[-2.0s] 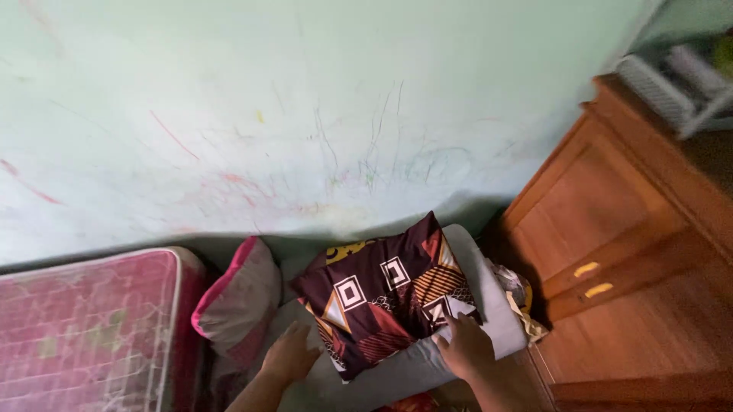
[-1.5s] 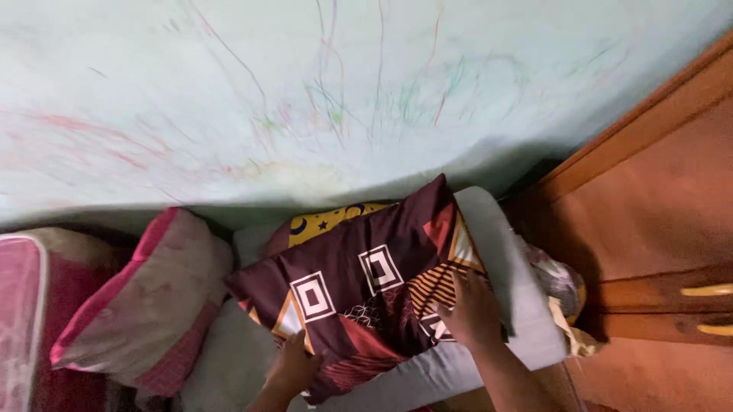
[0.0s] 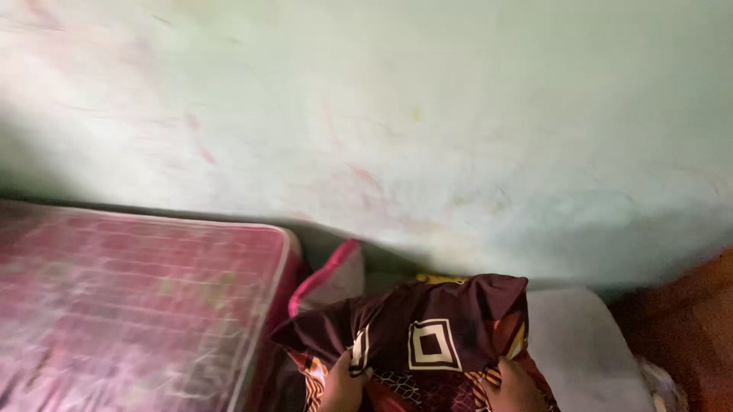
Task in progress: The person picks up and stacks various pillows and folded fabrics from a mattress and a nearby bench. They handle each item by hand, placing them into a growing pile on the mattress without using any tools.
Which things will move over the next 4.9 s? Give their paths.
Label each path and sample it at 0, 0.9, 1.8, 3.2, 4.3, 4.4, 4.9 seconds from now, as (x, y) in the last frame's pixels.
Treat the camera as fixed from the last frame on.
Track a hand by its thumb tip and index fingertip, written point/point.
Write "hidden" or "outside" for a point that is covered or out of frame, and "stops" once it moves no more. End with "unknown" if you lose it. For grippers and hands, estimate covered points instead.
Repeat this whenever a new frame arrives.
maroon patterned pillow: (415, 360) outside outside outside stops
left hand: (370, 372)/(363, 354) outside outside outside (267, 307)/(260, 293) (285, 297)/(274, 280) (311, 298)/(287, 282)
right hand: (478, 375)/(492, 375) (203, 369)/(207, 341) outside outside (318, 289)/(327, 271) (333, 280)/(341, 263) (352, 293)/(358, 283)

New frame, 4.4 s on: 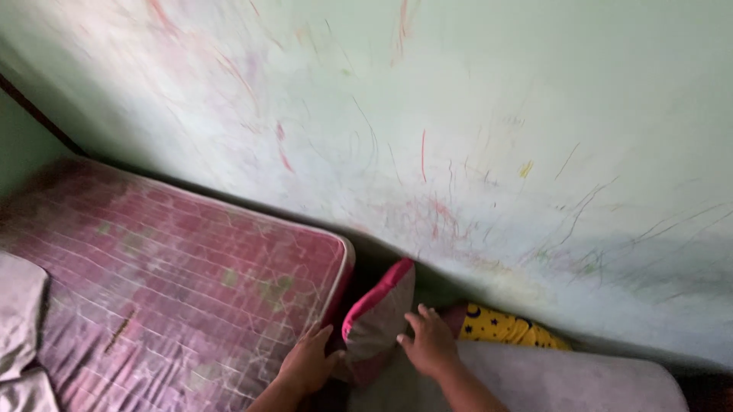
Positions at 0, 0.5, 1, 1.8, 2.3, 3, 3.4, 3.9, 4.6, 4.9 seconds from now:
pink and grey pillow: (378, 318) (378, 318) (406, 308) (392, 311) (360, 342) outside outside outside stops
left hand: (343, 353)/(329, 325) (358, 335)/(332, 309) (397, 361)/(403, 355) (343, 348)/(333, 331) outside/(274, 388) unknown
right hand: (398, 337)/(407, 314) (404, 335)/(411, 322) (395, 313)/(426, 311) (402, 293)/(409, 278) (414, 339)/(407, 281) outside outside outside outside outside

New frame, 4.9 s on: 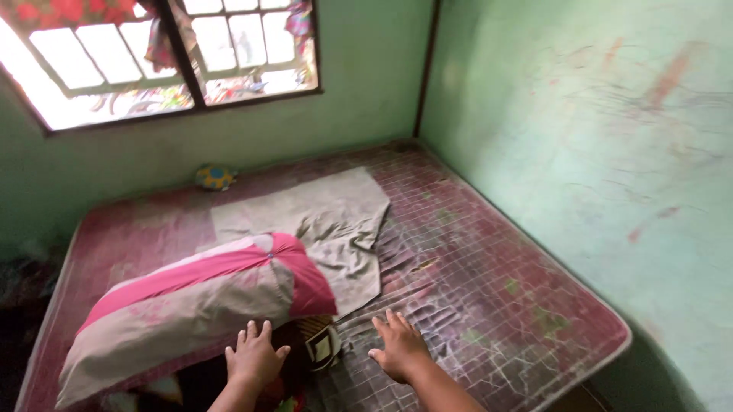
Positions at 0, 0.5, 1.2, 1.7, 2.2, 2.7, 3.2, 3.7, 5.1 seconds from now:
left hand: (289, 349)/(267, 322) (407, 336)/(391, 306) outside/(612, 372) outside outside outside outside outside (695, 411)/(695, 409)
right hand: (371, 352)/(375, 319) (498, 376)/(508, 345) outside outside outside outside outside outside outside

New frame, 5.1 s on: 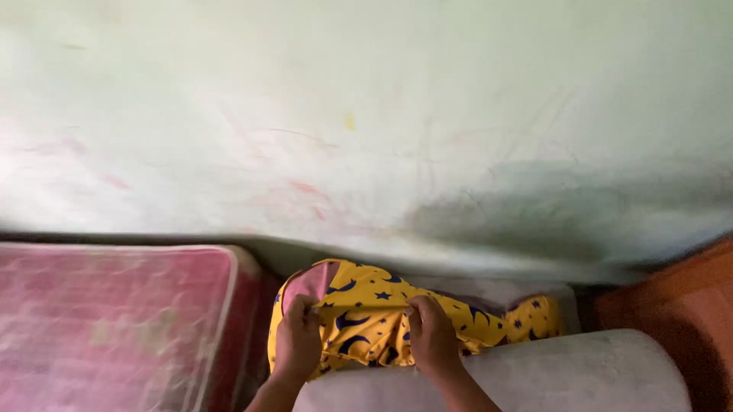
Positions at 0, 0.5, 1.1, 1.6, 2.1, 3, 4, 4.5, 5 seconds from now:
yellow moon-and-star pillow: (378, 320) outside hidden hidden hidden hidden hidden hidden hidden
left hand: (312, 314)/(315, 309) (49, 411)/outside unknown
right hand: (410, 307)/(409, 309) (206, 329)/(218, 319) unknown

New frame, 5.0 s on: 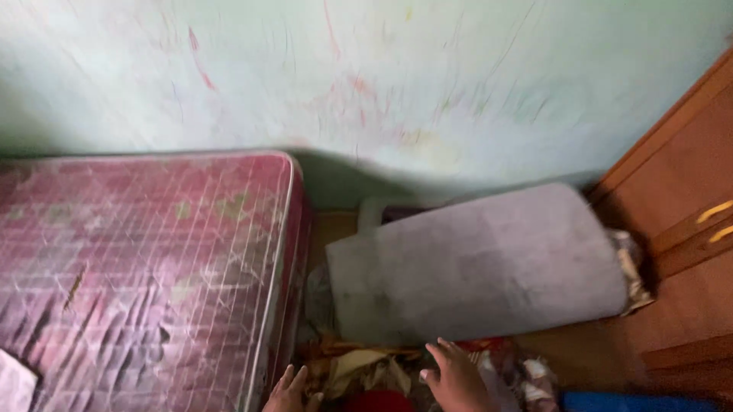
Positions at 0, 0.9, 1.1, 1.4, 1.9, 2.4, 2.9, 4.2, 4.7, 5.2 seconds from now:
red and white plush cushion: (372, 402) (372, 402) (386, 387) (387, 385) (382, 376) (327, 341) outside outside stops
left hand: (323, 390)/(306, 368) (374, 391)/(350, 375) (382, 389)/(349, 379) (373, 389)/(364, 386) (361, 404)/(350, 395) (289, 389)/(274, 381) outside outside outside outside
right hand: (422, 370)/(425, 345) (404, 381)/(410, 360) (403, 389)/(409, 356) (417, 387)/(411, 382) (423, 391)/(423, 364) (388, 348)/(387, 314) outside/(168, 391) outside outside outside

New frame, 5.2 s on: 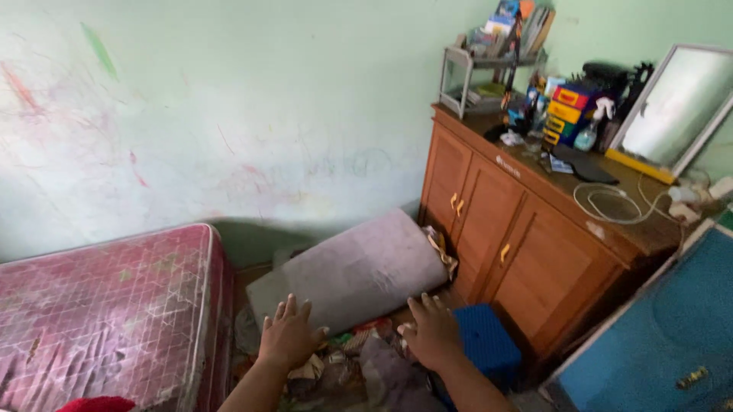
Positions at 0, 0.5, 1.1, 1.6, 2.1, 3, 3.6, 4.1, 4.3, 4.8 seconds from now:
grey foam mattress: (347, 275) (347, 275) (347, 275) (347, 275) (347, 275) (347, 275) (347, 275) (347, 275) (369, 281) (366, 287)
left hand: (326, 330)/(309, 303) (362, 309)/(344, 287) (394, 275)/(372, 260) (354, 232)/(341, 218) (343, 213)/(331, 200) (358, 196)/(347, 184) (361, 236)/(352, 231) (361, 268)/(348, 254) (358, 279)/(343, 264) (358, 289)/(355, 285)
right hand: (400, 325)/(409, 298) (436, 302)/(445, 278) (442, 264)/(446, 244) (405, 230)/(411, 215) (388, 209)/(396, 197) (394, 201)/(396, 190) (387, 238)/(390, 232) (396, 258)/(399, 247) (402, 264)/(404, 252) (405, 263)/(403, 249)

